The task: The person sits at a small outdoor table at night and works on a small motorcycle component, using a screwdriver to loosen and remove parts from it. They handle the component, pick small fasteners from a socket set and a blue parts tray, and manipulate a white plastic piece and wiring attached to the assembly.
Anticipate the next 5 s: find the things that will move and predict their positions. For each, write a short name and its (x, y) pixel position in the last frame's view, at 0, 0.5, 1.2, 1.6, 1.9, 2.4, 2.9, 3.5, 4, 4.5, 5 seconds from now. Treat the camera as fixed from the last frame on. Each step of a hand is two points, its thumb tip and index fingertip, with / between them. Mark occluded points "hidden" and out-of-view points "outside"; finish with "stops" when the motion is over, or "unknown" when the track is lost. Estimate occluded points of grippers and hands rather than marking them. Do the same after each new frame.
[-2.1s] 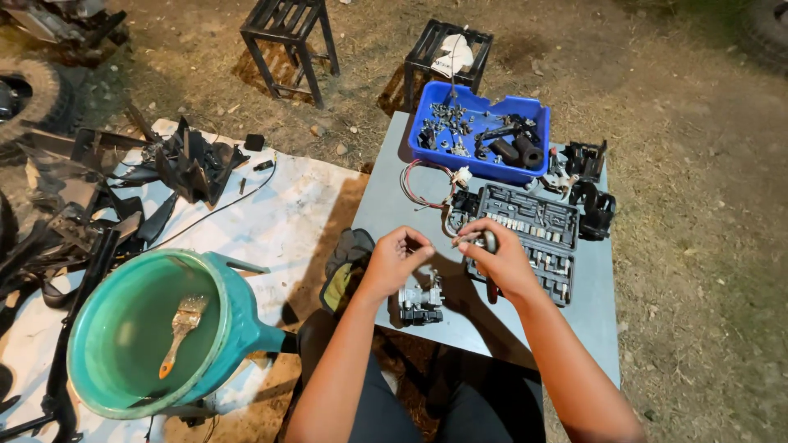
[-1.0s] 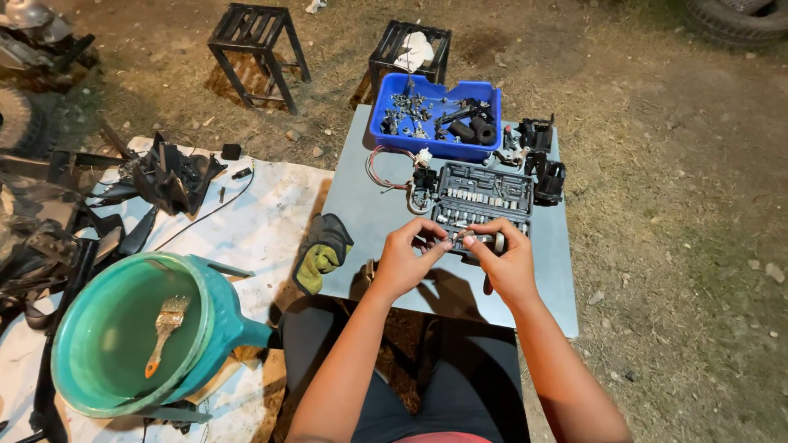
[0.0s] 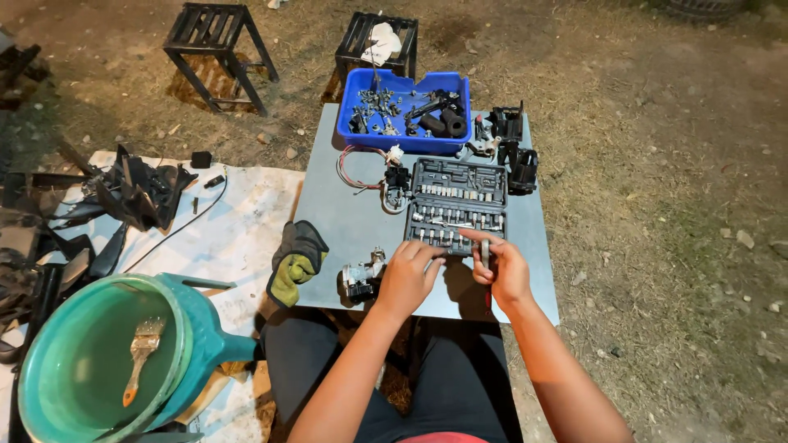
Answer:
ratchet wrench with red and black handle: (486, 268) (473, 290) (473, 285) (470, 287) (469, 286) (447, 257) (471, 263) (565, 313) (581, 321) (531, 287) (451, 227)
left hand: (440, 262)/(440, 253) (437, 269)/(438, 261) (440, 268)/(440, 262) (436, 268)/(434, 265) (437, 276)/(435, 269) (428, 266)/(425, 257) (458, 260)/(457, 251) (554, 273)/(565, 267) (566, 275)/(571, 265) (514, 246)/(514, 238) (374, 225)/(370, 214)
right hand: (494, 247)/(464, 232) (468, 262)/(459, 256) (467, 259)/(460, 255) (464, 259)/(457, 256) (461, 261)/(454, 259) (448, 252)/(437, 246) (467, 251)/(458, 247) (563, 277)/(565, 274) (566, 278)/(570, 271) (518, 245)/(522, 242) (429, 223)/(429, 214)

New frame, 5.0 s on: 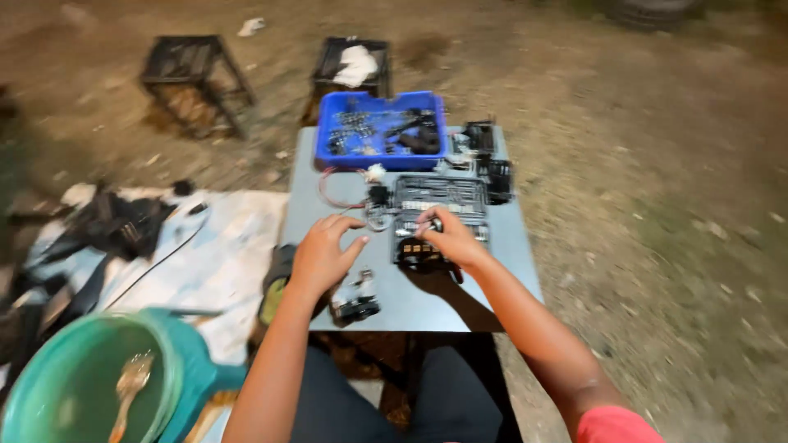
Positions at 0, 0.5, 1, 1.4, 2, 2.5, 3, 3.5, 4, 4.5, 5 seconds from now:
ratchet wrench with red and black handle: (441, 236) (406, 218) (414, 216) (425, 253) (480, 261) (508, 265) (497, 234) (486, 259) hidden hidden hidden
white plastic switch with red wires: (374, 174) (374, 174) (381, 166) (391, 153) (455, 205) (483, 224) (475, 241) (462, 272) (496, 258) (477, 276) (463, 302)
metal and black ignition lock assembly: (355, 299) (355, 299) (355, 299) (355, 299) (355, 299) (355, 299) (355, 299) (365, 288) (339, 281) (364, 291) (373, 293)
left hand: (364, 239)/(360, 228) (356, 226)/(350, 207) (353, 194)/(352, 190) (346, 164)/(345, 160) (393, 226)/(392, 219) (425, 283)/(432, 273) (394, 322)/(377, 254) (376, 311)/(361, 271) (367, 292)/(332, 269) (375, 297)/(353, 289) (392, 294)/(358, 290)
right hand: (420, 233)/(418, 224) (392, 223)/(391, 216) (397, 222)/(397, 213) (406, 217)/(404, 212) (464, 221)/(463, 212) (495, 238)/(479, 213) (485, 254)/(470, 238) (462, 281)/(455, 269) (493, 269)/(494, 254) (478, 284)/(472, 276) (475, 303)/(456, 302)

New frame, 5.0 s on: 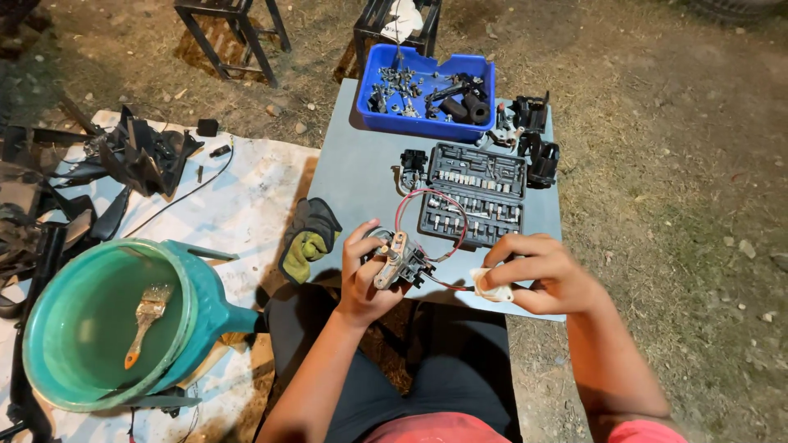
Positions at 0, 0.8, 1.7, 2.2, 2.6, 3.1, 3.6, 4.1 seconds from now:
ratchet wrench with red and black handle: hidden hidden (494, 251) (490, 245) (500, 259) (485, 234) (492, 225) (506, 254)
white plastic switch with red wires: (492, 284) (475, 280) (473, 255) (469, 244) (459, 228) (453, 231) stops
metal and black ignition lock assembly: (400, 261) (398, 263) (404, 247) (396, 241) (390, 240) (384, 240) (390, 239) (393, 241)
left hand: (415, 266)/(386, 256) (429, 285)/(394, 241) (432, 270)/(402, 232) (418, 262)/(389, 234) (413, 260)/(383, 234) (407, 260)/(381, 233) (414, 259)/(387, 233) (416, 261)/(389, 235)
right hand: (505, 287)/(487, 282) (475, 285)/(469, 273) (469, 262)/(469, 250) (466, 250)/(465, 238) (466, 242)/(456, 227) (470, 243)/(471, 228) (474, 229)/(479, 221) (485, 237)/(487, 228)

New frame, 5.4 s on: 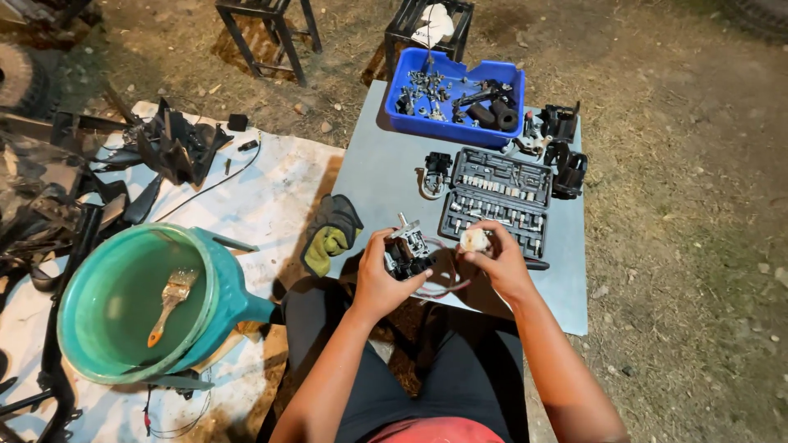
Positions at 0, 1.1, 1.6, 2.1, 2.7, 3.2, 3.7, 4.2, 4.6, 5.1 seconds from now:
white plastic switch with red wires: (474, 241) (459, 245) (449, 250) (447, 252) (459, 254) (481, 248) (481, 247) (493, 247) stops
metal and black ignition lock assembly: (408, 250) (415, 262) (414, 265) (414, 266) (428, 270) (442, 271) (446, 270) (446, 270) (448, 271) (453, 271)
left hand: (426, 272)/(398, 232) (424, 282)/(408, 252) (422, 288)/(410, 252) (429, 292)/(410, 254) (432, 295)/(422, 256) (451, 295)/(436, 253) (452, 294)/(439, 250) (458, 300)/(439, 251) (458, 298)/(441, 252) (455, 297)/(445, 257)
right hand: (465, 255)/(472, 230) (464, 250)/(455, 229) (448, 263)/(448, 236) (445, 265)/(446, 238) (460, 267)/(455, 240) (491, 250)/(470, 233) (482, 256)/(473, 233) (509, 248)/(483, 232) (508, 249)/(484, 233) (498, 257)/(490, 237)

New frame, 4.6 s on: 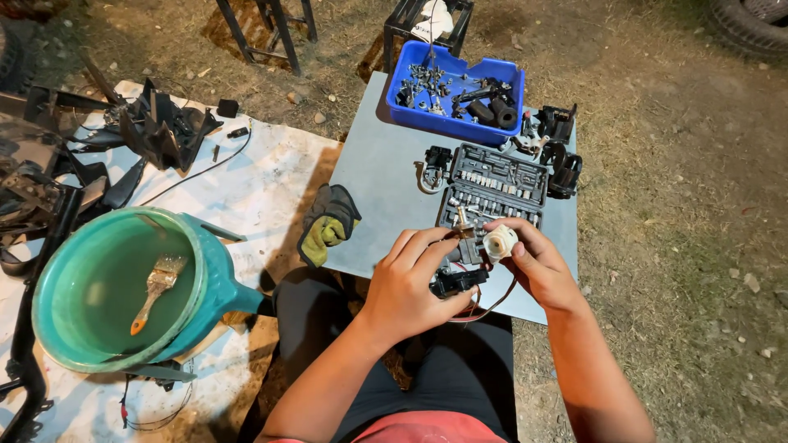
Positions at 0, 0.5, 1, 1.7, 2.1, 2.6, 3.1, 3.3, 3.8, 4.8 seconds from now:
white plastic switch with red wires: (500, 242) (498, 243) (494, 243) (489, 247) (487, 257) (482, 272) (477, 280) (478, 279) (480, 285) (481, 294)
metal and black ignition lock assembly: (459, 262) (464, 262) (465, 261) (460, 262) (453, 269) (447, 278) (442, 280) (445, 280) (448, 281) (451, 288)
left hand: (468, 290)/(454, 242) (464, 288)/(458, 248) (463, 289)/(459, 247) (464, 289)/(456, 246) (462, 299)/(455, 251) (451, 313)/(451, 265) (440, 303)/(449, 280) (445, 307)/(450, 282) (452, 309)/(455, 281) (453, 309)/(458, 287)
right hand: (516, 244)/(491, 227) (505, 252)/(497, 231) (497, 250)/(494, 234) (490, 256)/(489, 236) (492, 270)/(486, 244) (493, 283)/(480, 269) (490, 292)/(468, 280) (490, 293)/(472, 275) (492, 291)/(477, 273) (489, 301)/(480, 282)

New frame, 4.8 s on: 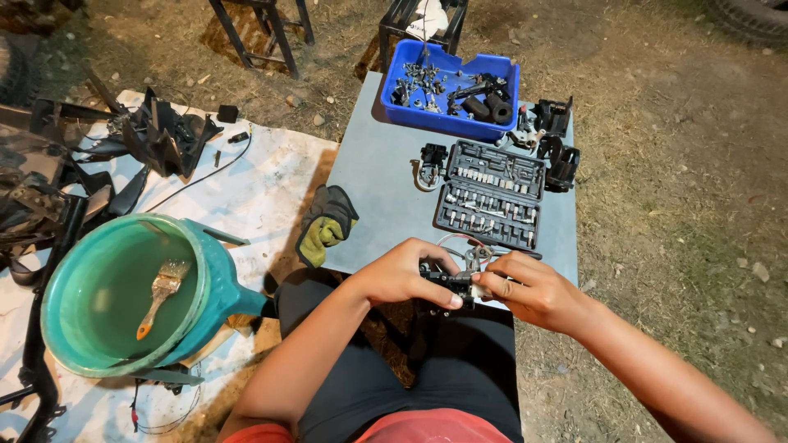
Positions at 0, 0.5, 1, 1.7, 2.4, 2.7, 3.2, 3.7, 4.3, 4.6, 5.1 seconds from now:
white plastic switch with red wires: (479, 288) (471, 278) (449, 228) (456, 250) (471, 272) (476, 274) (481, 276) (487, 270) (489, 260) (495, 261) (497, 262)
metal and black ignition lock assembly: (448, 283) (439, 273) (425, 254) (419, 264) (435, 276) (440, 281) (444, 283) (450, 277) (455, 270) stops
left hand: (451, 304)/(456, 282) (447, 297)/(448, 273) (413, 231)/(444, 238) (426, 263)/(436, 249) (453, 307)/(436, 258) (461, 311)/(441, 263) (465, 314)/(444, 265) (469, 308)/(455, 259) (474, 297)/(458, 252) (478, 297)/(465, 251) (475, 295)/(466, 255)
right hand: (487, 294)/(477, 276) (477, 289)/(463, 257) (469, 234)/(448, 210) (471, 263)/(461, 238) (462, 293)/(485, 253) (465, 292)/(486, 260) (468, 297)/(490, 261) (474, 291)/(497, 255) (477, 276)/(501, 251) (491, 273)/(509, 252) (493, 286)/(505, 260)

